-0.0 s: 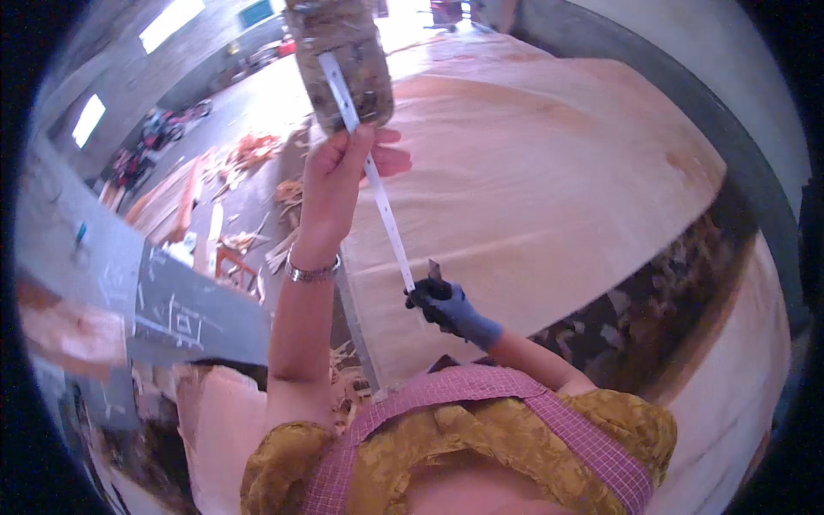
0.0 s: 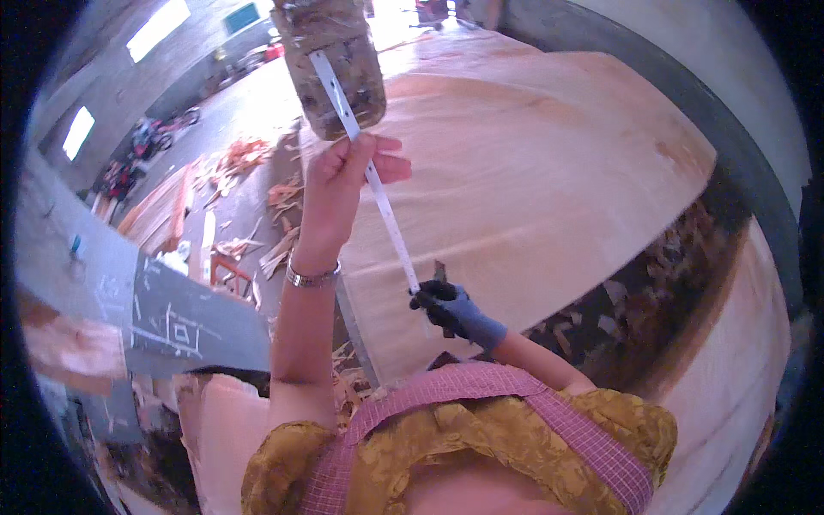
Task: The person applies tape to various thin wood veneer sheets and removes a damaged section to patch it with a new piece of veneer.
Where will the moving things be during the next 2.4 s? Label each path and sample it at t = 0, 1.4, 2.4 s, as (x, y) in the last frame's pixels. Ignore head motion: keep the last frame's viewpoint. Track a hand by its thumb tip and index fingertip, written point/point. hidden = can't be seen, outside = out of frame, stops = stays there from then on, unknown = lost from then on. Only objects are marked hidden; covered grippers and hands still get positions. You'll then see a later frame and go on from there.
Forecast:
white tape strip: (372, 175) (557, 155) (633, 189)
dark utility knife: (442, 286) (648, 222) (656, 200)
left hand: (371, 139)/(397, 149) (590, 162)/(601, 163) (619, 176)/(613, 177)
right hand: (430, 289)/(421, 287) (644, 235)/(636, 210) (652, 202)/(648, 204)

